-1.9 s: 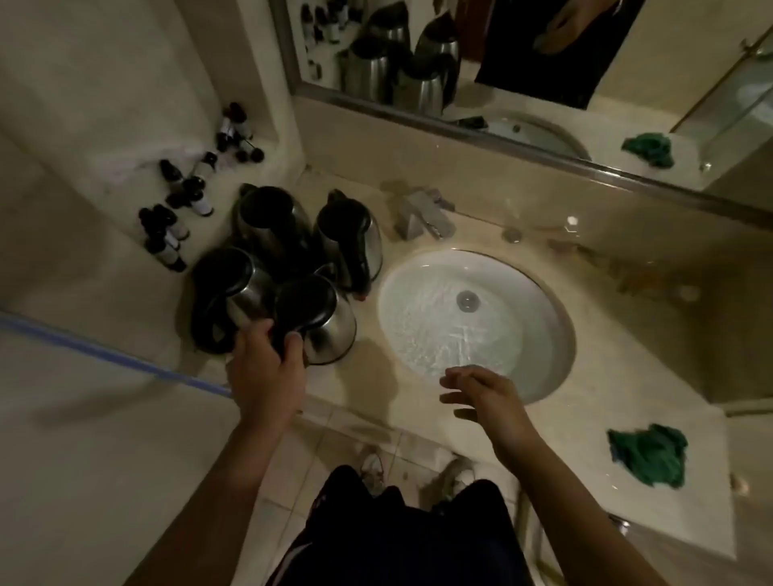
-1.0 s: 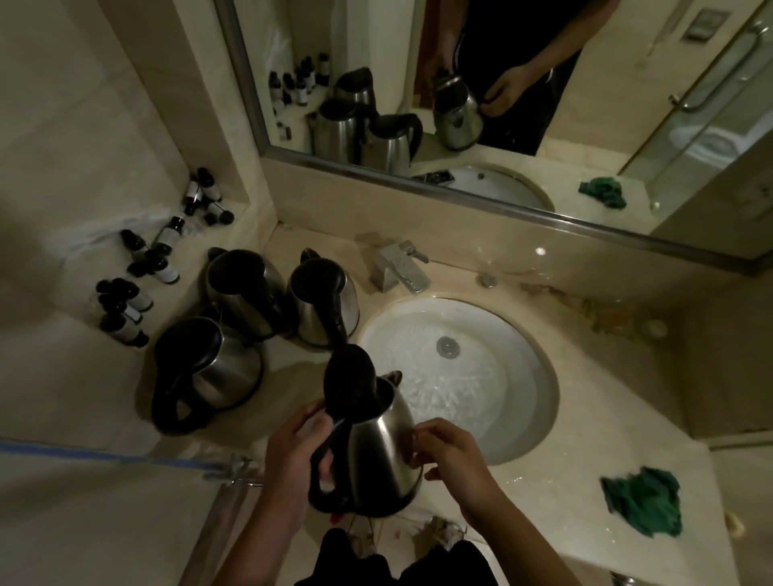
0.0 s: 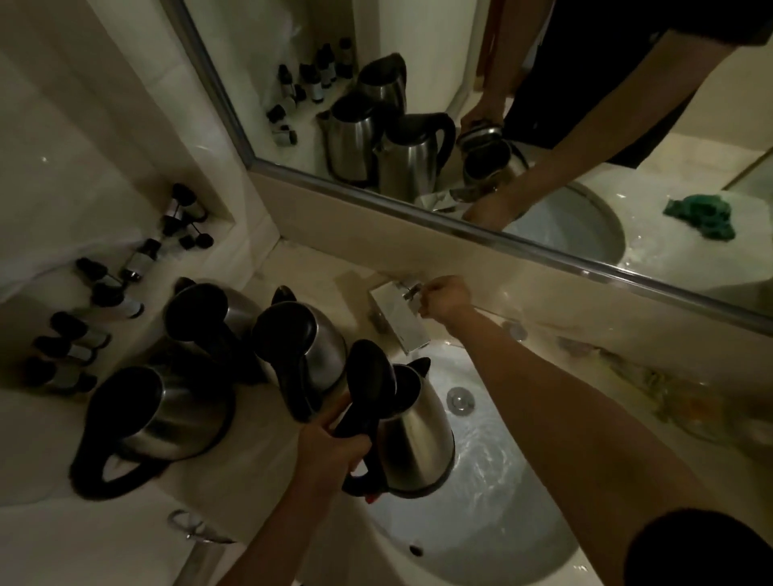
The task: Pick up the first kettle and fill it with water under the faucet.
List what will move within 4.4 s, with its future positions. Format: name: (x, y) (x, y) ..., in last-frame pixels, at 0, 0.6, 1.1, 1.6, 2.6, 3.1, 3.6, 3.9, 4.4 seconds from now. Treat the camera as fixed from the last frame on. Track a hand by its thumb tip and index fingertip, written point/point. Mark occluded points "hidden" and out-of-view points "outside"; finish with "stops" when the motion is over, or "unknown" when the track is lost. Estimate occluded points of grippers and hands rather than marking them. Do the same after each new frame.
steel kettle with black lid and handle: (399, 425) (405, 391) (398, 392) (404, 394) (404, 392) (404, 390) stops
left hand: (363, 451)/(364, 397) (390, 408)/(383, 367) (404, 412)/(386, 372) (395, 417)/(388, 377) (400, 417)/(389, 376) (395, 419)/(387, 382) (400, 416)/(387, 374) stops
right hand: (425, 305)/(417, 303) (408, 405)/(426, 363) (401, 409)/(434, 372) (394, 412)/(438, 371) (399, 419)/(440, 379) stops

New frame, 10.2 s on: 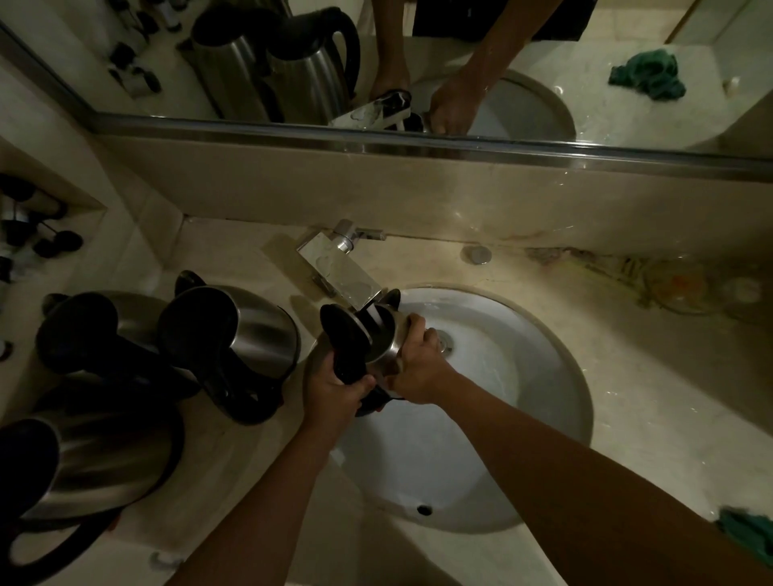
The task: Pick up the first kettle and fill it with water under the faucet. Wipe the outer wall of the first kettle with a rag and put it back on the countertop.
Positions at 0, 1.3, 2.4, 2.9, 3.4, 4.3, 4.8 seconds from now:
steel kettle with black lid and handle: (365, 348) (397, 389) (427, 406) (402, 429) (367, 452) (380, 467) (382, 466)
green rag: (748, 533) (748, 533) (736, 538) (597, 459) (514, 422) (463, 435) (473, 488)
left hand: (374, 380)/(353, 345) (390, 405)/(369, 364) (410, 449)/(387, 382) (394, 432)/(376, 390) (351, 474)/(310, 419) (372, 499)/(323, 436) (380, 496)/(332, 431)
right hand: (371, 382)/(400, 316) (382, 312)/(372, 287) (649, 533)/(714, 514) (616, 414)/(566, 406) (504, 356)/(513, 391) (467, 400)/(443, 397) (473, 429)/(473, 453)

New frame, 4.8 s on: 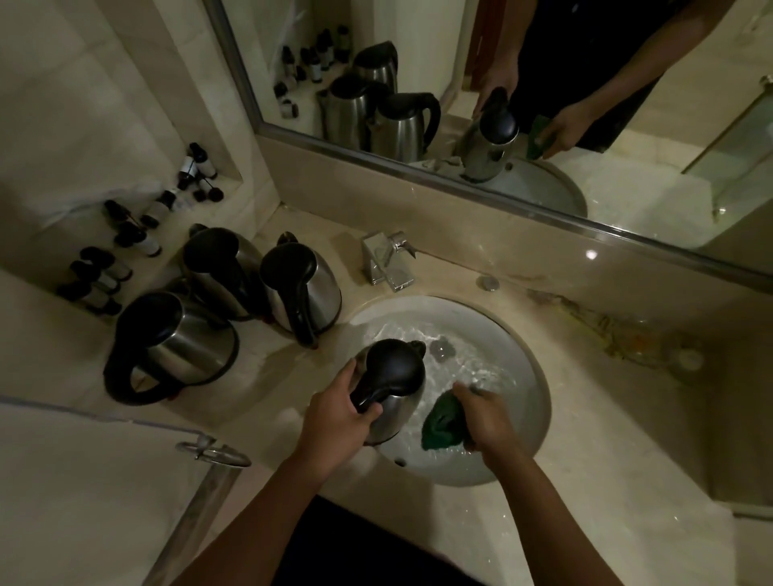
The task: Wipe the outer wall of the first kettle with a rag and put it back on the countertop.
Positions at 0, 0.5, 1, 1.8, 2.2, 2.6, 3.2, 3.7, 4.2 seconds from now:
steel kettle with black lid and handle: (386, 387) (392, 394) (395, 338) (364, 293) (360, 276) (376, 266) (375, 240) (391, 264) (388, 251)
green rag: (444, 422) (480, 394) hidden (429, 196) (430, 153) (430, 264) (450, 245) (475, 160) (496, 221)
left hand: (381, 404)/(359, 355) (385, 401)/(369, 358) (380, 332)/(382, 299) (373, 291)/(372, 259) (370, 293)/(372, 253) (345, 289)/(352, 271) (319, 270)/(338, 224) (282, 283)/(321, 188) (291, 267)/(319, 174)
right hand: (454, 383)/(450, 402) (496, 365)/(481, 374) (486, 286)/(462, 291) (391, 306)/(390, 245) (393, 259)/(400, 200) (452, 242)/(455, 203) (480, 157)/(440, 134) (430, 105)/(376, 150) (390, 170)/(392, 189)

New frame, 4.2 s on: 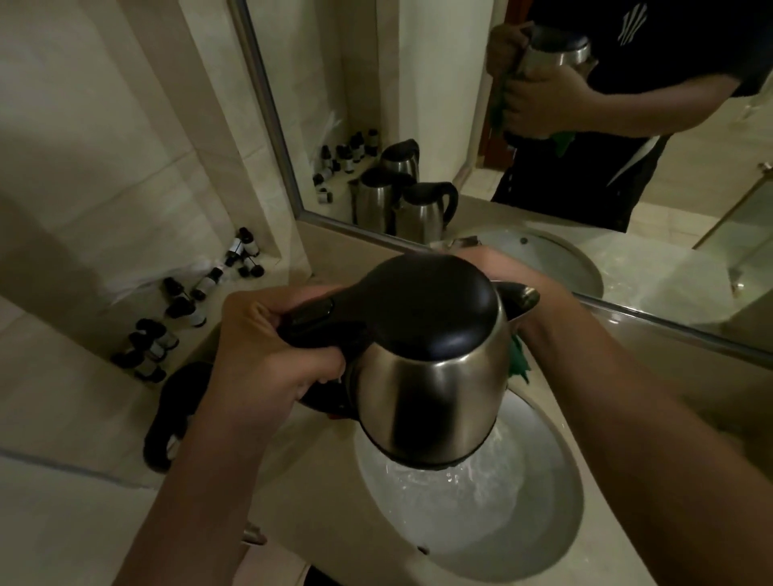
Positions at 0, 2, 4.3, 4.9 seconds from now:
steel kettle with black lid and handle: (423, 353) (469, 283) (531, 295) (457, 300)
green rag: (517, 359) (495, 433) (511, 425) (538, 266)
left hand: (340, 363)/(368, 290) (373, 319)/(370, 311) (446, 353)/(446, 330) (402, 347)/(396, 326)
right hand: (421, 276)/(424, 294) (495, 351)/(469, 337) (497, 349)/(499, 355) (530, 271)/(520, 220)

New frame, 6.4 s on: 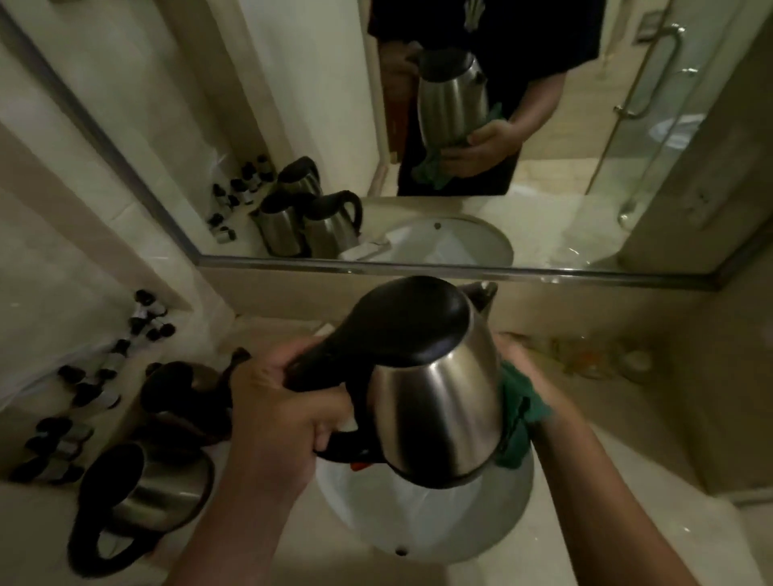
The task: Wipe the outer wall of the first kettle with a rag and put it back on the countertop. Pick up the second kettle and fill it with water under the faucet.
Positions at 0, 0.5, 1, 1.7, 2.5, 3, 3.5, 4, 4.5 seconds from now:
steel kettle with black lid and handle: (420, 377) (615, 423) (648, 426) (644, 413) stops
steel kettle with black lid and handle: hidden (264, 402) (264, 402) (264, 402) (275, 404) (322, 437) (343, 437) (365, 426) (375, 404)
green rag: hidden (595, 486) (629, 488) (587, 522) stops
left hand: (344, 412)/(351, 382) (582, 444)/(578, 425) (625, 446)/(614, 430) (321, 438)/(317, 423) (253, 428)/(267, 446) (265, 453)/(274, 480) (307, 442)/(281, 474) (333, 448)/(313, 457) (348, 415)/(348, 404)

